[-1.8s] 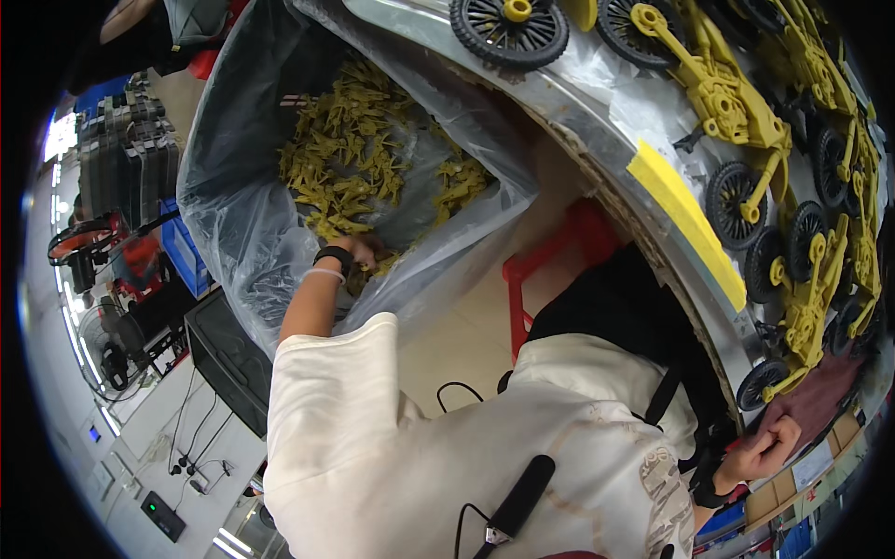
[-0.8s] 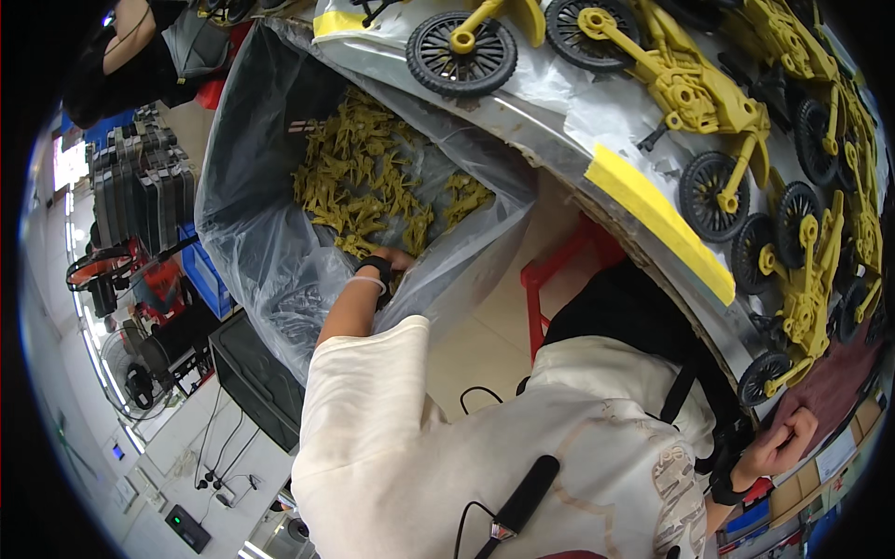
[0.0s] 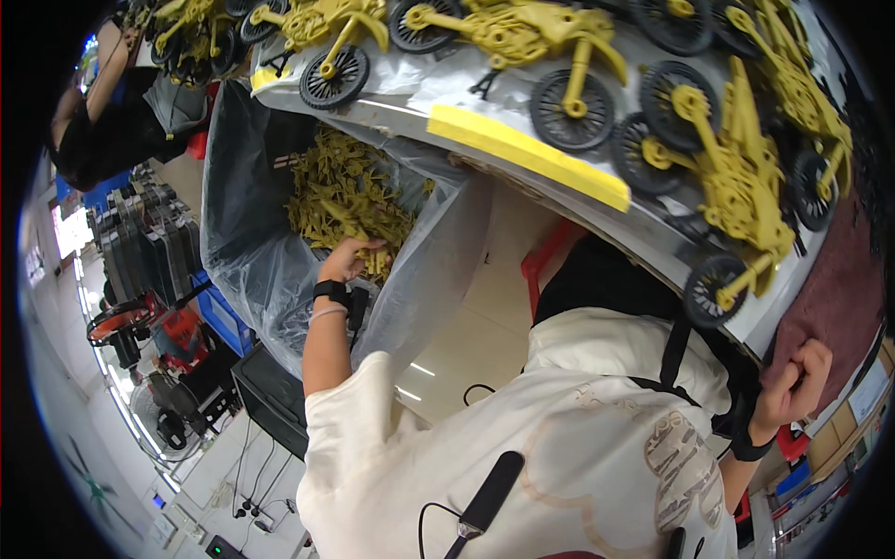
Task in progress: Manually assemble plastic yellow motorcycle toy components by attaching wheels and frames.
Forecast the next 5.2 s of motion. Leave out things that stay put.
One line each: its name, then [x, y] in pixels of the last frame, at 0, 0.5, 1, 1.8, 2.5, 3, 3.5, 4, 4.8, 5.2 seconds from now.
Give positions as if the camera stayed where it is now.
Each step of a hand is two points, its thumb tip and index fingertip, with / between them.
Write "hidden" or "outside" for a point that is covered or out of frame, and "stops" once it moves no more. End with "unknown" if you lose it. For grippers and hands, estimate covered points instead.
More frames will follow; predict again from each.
bunch of yellow plastic motorcycle frames: [369, 257] [205, 297] hidden hidden hidden hidden hidden hidden hidden hidden
large plastic-lined parts bin: [343, 231] [343, 231] [343, 231] [343, 231] [343, 231] [343, 231] [348, 202] [361, 210] [358, 216] [339, 215]
left hand: [378, 243]/[383, 231] [248, 313]/[191, 260] unknown
right hand: [797, 364]/[799, 353] [774, 358]/[778, 350] [765, 371]/[773, 372] [756, 388]/[767, 386] [765, 374]/[775, 375] [768, 363]/[772, 362] [787, 348]/[782, 342] [785, 321]/[780, 302] [781, 327]/[774, 309] [750, 338]/[738, 326]

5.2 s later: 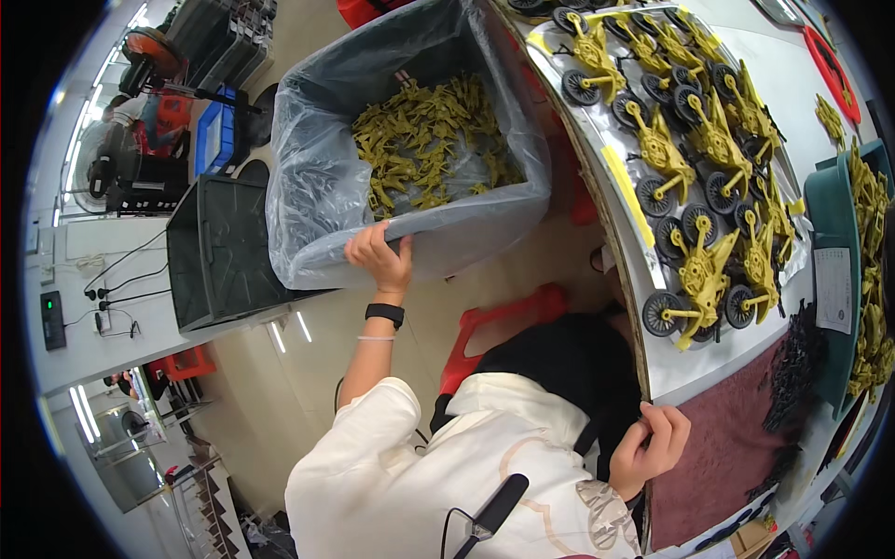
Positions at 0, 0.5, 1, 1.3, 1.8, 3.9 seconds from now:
large plastic-lined parts bin: [408, 147] [409, 172] [417, 179] stops
left hand: [412, 233]/[386, 221] [419, 221]/[389, 204] [427, 307]/[424, 289] [435, 335]/[437, 332] [461, 291]/[463, 281] [455, 320]/[458, 320]
right hand: [649, 425]/[648, 406] [671, 402]/[669, 386] [638, 398]/[632, 384] [400, 272]/[371, 235] [490, 218]/[479, 182] [395, 258]/[378, 230]

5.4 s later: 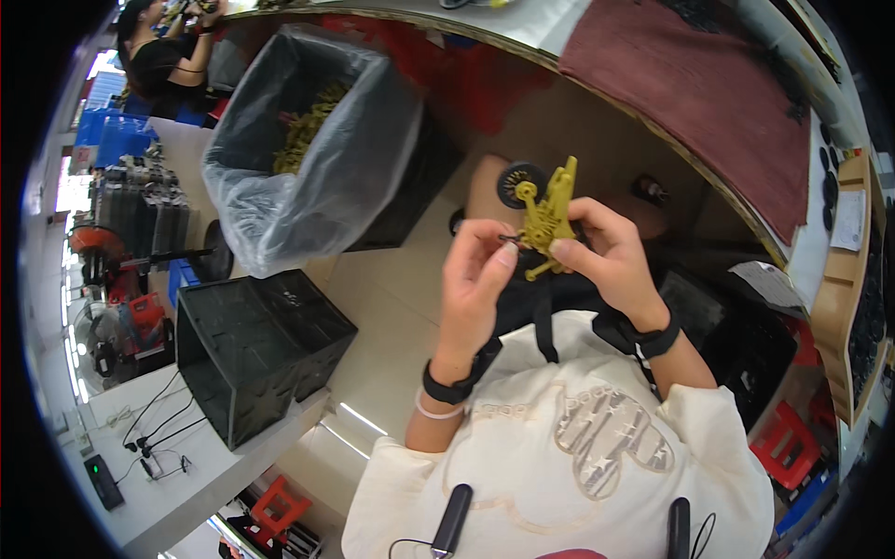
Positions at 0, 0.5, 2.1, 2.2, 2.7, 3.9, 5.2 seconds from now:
yellow toy motorcycle with black wheels: [543, 219] [522, 221] hidden hidden hidden hidden hidden
red plastic stool: hidden hidden hidden hidden [545, 262] [561, 206] [645, 143]
left hand: [511, 248]/[510, 233] [484, 248]/[487, 229] [544, 244]/[535, 216] [563, 246]/[558, 231] [575, 272]/[574, 271] [564, 176]/[558, 157] [450, 75]/[446, 35]
right hand: [551, 249]/[548, 223] [531, 256]/[536, 215] outside [620, 54]/[611, 22] [693, 162]/[697, 121] [713, 163]/[709, 126] [698, 159]/[707, 135]

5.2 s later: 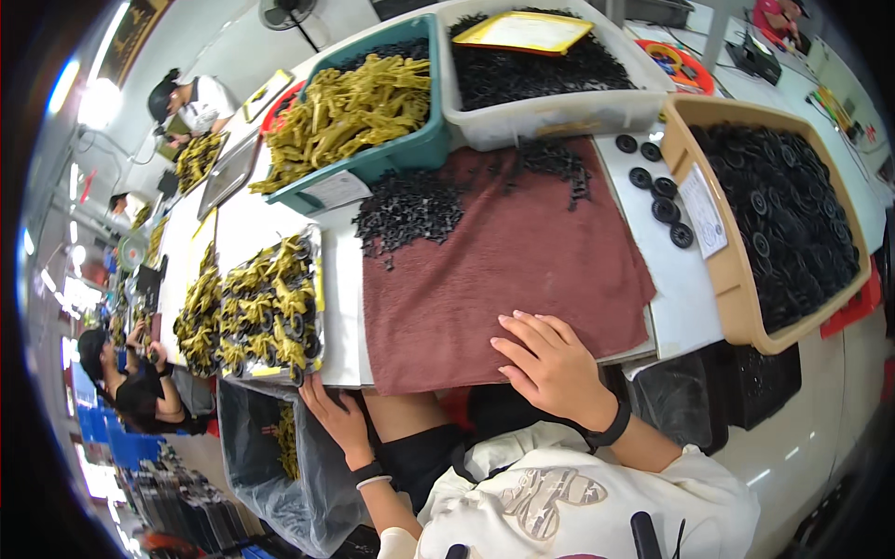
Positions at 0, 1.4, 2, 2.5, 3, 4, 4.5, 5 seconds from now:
yellow motorcycle frame half: hidden hidden [305, 46] [429, 369] [437, 356] [339, 325] [418, 349] [412, 352]
yellow motorcycle frame half: hidden hidden [314, 44] [440, 367] [427, 343] [452, 311] [412, 294] [399, 311]
left hand: [342, 394]/[316, 373] [216, 231]/[216, 205] [304, 56]/[301, 53] [426, 336]/[430, 331] [474, 396]/[454, 350] [320, 318]/[354, 310] [419, 371]/[412, 339] [399, 369]/[410, 343]
right hand: [508, 369]/[502, 343] [522, 371]/[512, 345] [521, 373]/[514, 349] [448, 389]/[434, 352] [449, 388]/[447, 357] [506, 338]/[521, 314] [459, 323]/[448, 312] [451, 336]/[435, 325]

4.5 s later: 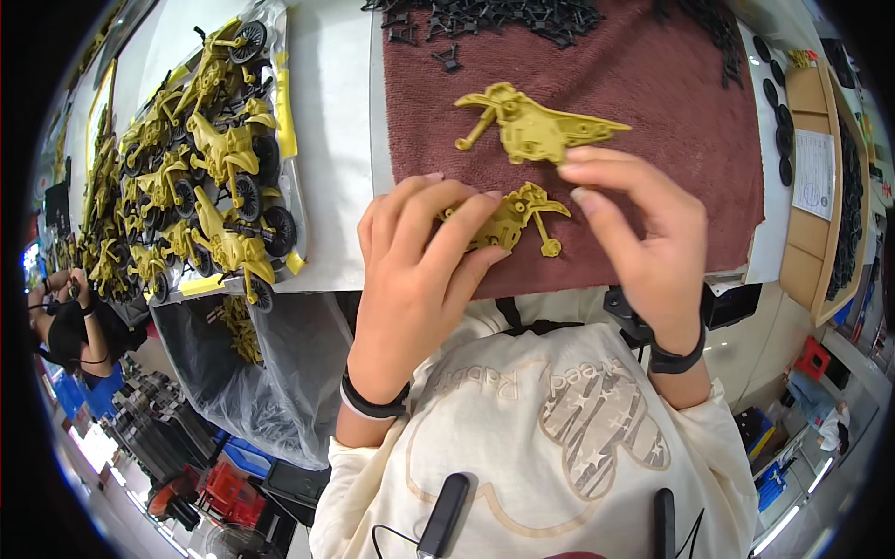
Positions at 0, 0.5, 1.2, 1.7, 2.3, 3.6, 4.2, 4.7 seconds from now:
yellow motorcycle frame half: [496, 221] [494, 231] [483, 235] stops
yellow motorcycle frame half: [536, 129] [479, 156] stops
yellow motorcycle frame half: hidden hidden hidden [801, 147] [655, 328] [480, 137] [611, 160] [622, 164]
yellow motorcycle frame half: hidden hidden hidden hidden [807, 390] [678, 228] [665, 224] [710, 248]
left hand: [486, 253]/[486, 201] [450, 252]/[485, 211] unknown
right hand: [593, 193]/[579, 170] [568, 209]/[546, 187] [603, 264]/[587, 232] [662, 324]/[705, 301] [643, 333]/[694, 300] [650, 235]/[661, 227] [635, 246]/[647, 233] [661, 241]/[671, 236]

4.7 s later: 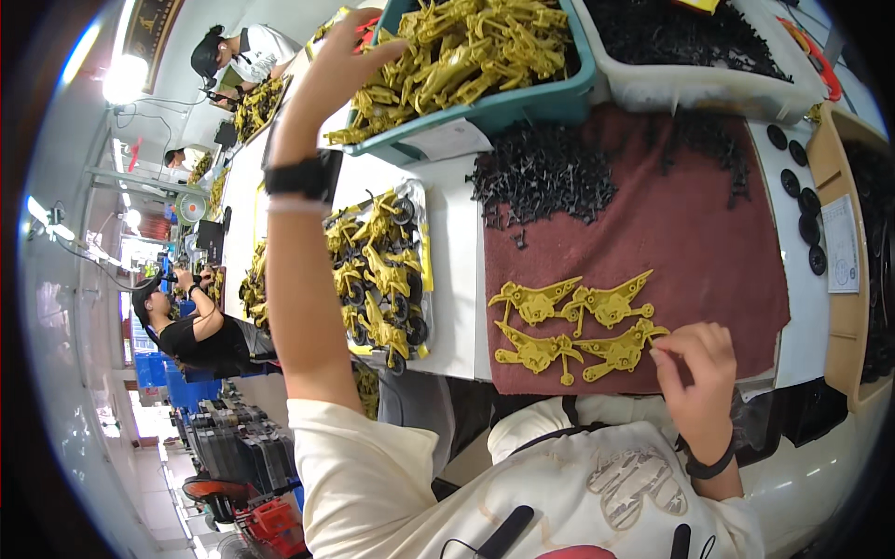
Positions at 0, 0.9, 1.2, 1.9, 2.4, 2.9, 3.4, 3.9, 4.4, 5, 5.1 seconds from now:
yellow motorcycle frame half: hidden hidden hidden [592, 365] [669, 397] [623, 394] [614, 410] [507, 345] [566, 278] [689, 293] [688, 292]
yellow motorcycle frame half: hidden hidden hidden [606, 369] [684, 400] [639, 396] [629, 410] [725, 321] [708, 327] [699, 331] [699, 330]
left hand: [406, 47]/[382, 18] [414, 30]/[393, 18] [426, 64]/[392, 45] [592, 447]/[614, 322] [669, 414]/[683, 363] [650, 466]/[650, 345] [638, 440]/[616, 371] [487, 391]/[480, 335] [533, 307]/[514, 290] [666, 309]/[687, 285] [663, 317]/[688, 287]
right hand: [664, 353]/[668, 348] [658, 362]/[662, 353] [663, 355]/[667, 347] [623, 413]/[629, 395] [646, 429]/[661, 430] [625, 435]/[647, 419] [626, 449]/[639, 435] [757, 327]/[747, 329] [735, 342]/[738, 335] [725, 351]/[729, 342] [724, 348]/[728, 339]

